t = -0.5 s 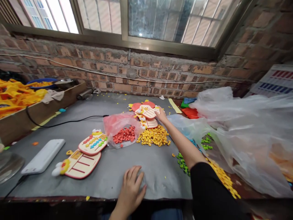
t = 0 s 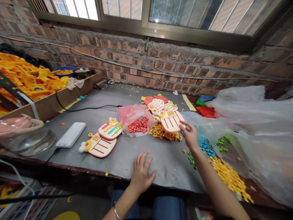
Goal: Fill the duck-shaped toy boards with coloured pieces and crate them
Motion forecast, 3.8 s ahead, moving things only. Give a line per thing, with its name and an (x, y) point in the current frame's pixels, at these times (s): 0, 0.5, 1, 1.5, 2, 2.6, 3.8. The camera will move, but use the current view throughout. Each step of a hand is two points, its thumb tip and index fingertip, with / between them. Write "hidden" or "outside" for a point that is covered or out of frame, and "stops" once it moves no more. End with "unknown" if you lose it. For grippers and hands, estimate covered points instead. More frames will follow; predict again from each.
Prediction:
cream duck-shaped toy board: (171, 120) (159, 163) (157, 165) (159, 162) (159, 163) (157, 164) (160, 162)
small red plastic piece: hidden hidden hidden (165, 139) (162, 149) (155, 157) (155, 170)
left hand: (152, 169)/(153, 158) (158, 174)/(154, 159) (157, 178)/(154, 159) (156, 181)/(153, 160) (156, 179)/(153, 159) (155, 179)/(150, 151) (157, 181)/(154, 163)
right hand: (179, 124)/(178, 122) (156, 151)/(154, 148) (138, 125)/(135, 125) (163, 139)/(162, 137) (162, 149)/(161, 149) (155, 156)/(154, 152) (163, 148)/(161, 149)

